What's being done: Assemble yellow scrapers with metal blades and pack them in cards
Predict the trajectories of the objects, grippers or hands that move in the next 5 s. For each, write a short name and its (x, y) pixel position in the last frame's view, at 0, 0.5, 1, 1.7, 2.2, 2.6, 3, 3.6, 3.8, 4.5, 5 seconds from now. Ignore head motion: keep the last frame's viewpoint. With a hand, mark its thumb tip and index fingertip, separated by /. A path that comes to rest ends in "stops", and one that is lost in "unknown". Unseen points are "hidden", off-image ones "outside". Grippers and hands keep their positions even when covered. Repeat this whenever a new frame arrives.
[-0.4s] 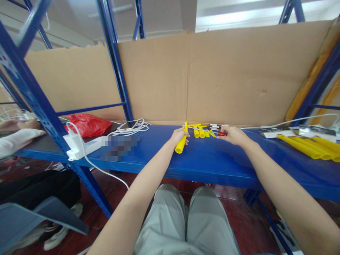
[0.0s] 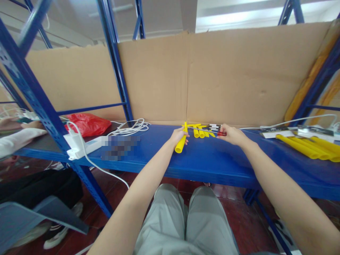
right hand: (217, 136)/(219, 133) (215, 136)/(217, 135) (216, 137)/(217, 136) (218, 135)/(220, 135) (218, 136)/(219, 134) (218, 137)/(219, 137) (218, 137)/(222, 138) (221, 135)/(222, 133) (222, 135)/(223, 134) (220, 135)/(221, 136) (223, 138)/(225, 137)

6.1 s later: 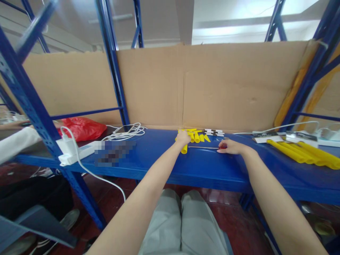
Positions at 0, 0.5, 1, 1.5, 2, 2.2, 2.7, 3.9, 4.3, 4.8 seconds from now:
yellow scraper: (185, 144) (185, 142) (185, 142) (185, 142) (185, 142) (185, 142) (185, 142) (185, 142) (185, 143) (178, 122)
black and white packaging card: hidden hidden hidden (213, 132) (213, 132) (212, 131) (205, 118) hidden (213, 122) (208, 122)
left hand: (187, 136)/(187, 132) (164, 134)/(167, 130) (174, 138)/(177, 130) (178, 140)/(177, 126) (177, 137)/(172, 124) (177, 136)/(171, 123) (173, 135)/(170, 123) (181, 140)/(181, 138) (190, 143)/(186, 138) (183, 128)/(181, 125)
right hand: (217, 150)/(218, 149) (216, 148)/(216, 147) (216, 134)/(215, 139) (213, 131)/(217, 129) (216, 132)/(218, 133) (215, 130)/(218, 129) (208, 119)/(214, 116) unknown

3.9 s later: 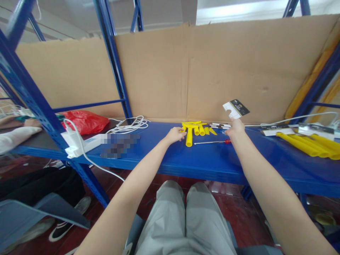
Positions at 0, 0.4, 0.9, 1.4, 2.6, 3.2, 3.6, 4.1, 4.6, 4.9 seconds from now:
yellow scraper: (189, 136) (189, 136) (182, 114) (179, 122) (197, 134) (201, 139) (206, 140) (206, 140) (213, 138) (236, 136)
black and white packaging card: hidden (219, 114) (214, 114) (194, 122) (191, 123) (192, 120) (193, 121) (192, 125) (193, 125) (209, 129)
left hand: (186, 133)/(185, 131) (195, 136)/(190, 131) (187, 120)/(186, 118) (181, 115)/(182, 120) (186, 118)/(188, 119) (185, 118)/(190, 120) (181, 110)/(190, 117) (189, 126)/(187, 122) (189, 125)/(180, 117) (194, 125)/(189, 119)

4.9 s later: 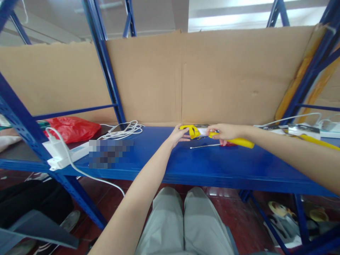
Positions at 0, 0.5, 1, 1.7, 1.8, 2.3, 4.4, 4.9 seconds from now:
yellow scraper: (231, 140) (274, 139) (275, 141) stops
black and white packaging card: (204, 132) (261, 124) (258, 130) stops
yellow scraper: hidden (181, 129) (181, 129) (181, 129) (180, 131) (179, 132) (166, 144) (168, 142)
left hand: (189, 129)/(184, 123) (187, 132)/(183, 125) (189, 133)/(186, 128) (181, 139)/(183, 134) (182, 140)/(184, 135) (180, 134)/(179, 133) (179, 141)/(181, 137) (180, 139)/(183, 134)
right hand: (213, 137)/(206, 134) (264, 130)/(257, 126) (258, 135)/(255, 135) (220, 128)/(217, 129) (218, 134)/(215, 135) (218, 137)/(215, 140) (227, 135)/(233, 137) unknown

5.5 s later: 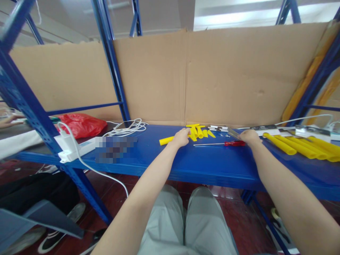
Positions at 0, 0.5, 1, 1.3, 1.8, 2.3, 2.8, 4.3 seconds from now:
metal scraper blade: (234, 134) (218, 128) (194, 126) (196, 127) (193, 131) (195, 132) (196, 132) (201, 134)
left hand: (186, 137)/(190, 135) (187, 137)/(190, 134) (188, 137)/(191, 134) (188, 138)/(191, 135) (188, 136)/(192, 133) (189, 136)/(193, 132) (190, 135)/(198, 131) (195, 138)/(202, 134)
right hand: (234, 135)/(238, 137) (223, 131)/(223, 132) (199, 130)/(201, 131) (202, 133)/(202, 134) (199, 136)/(198, 139) (199, 138)/(201, 142) (200, 139)/(204, 142) (200, 136)/(203, 138)

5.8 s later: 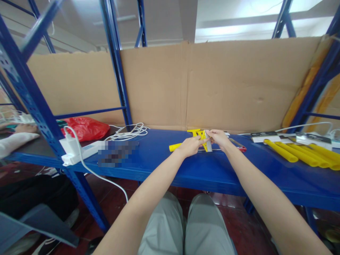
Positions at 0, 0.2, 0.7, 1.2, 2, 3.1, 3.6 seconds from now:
left hand: (200, 144)/(209, 139) (198, 144)/(208, 139) (198, 143)/(208, 138) (198, 141)/(207, 136) (196, 143)/(201, 139) (196, 143)/(202, 140) unknown
right hand: (203, 130)/(206, 135) (203, 129)/(206, 135) (203, 134)/(207, 136) (202, 130)/(208, 134) (218, 141)/(215, 142) (216, 143)/(217, 141) (214, 143)/(216, 141)

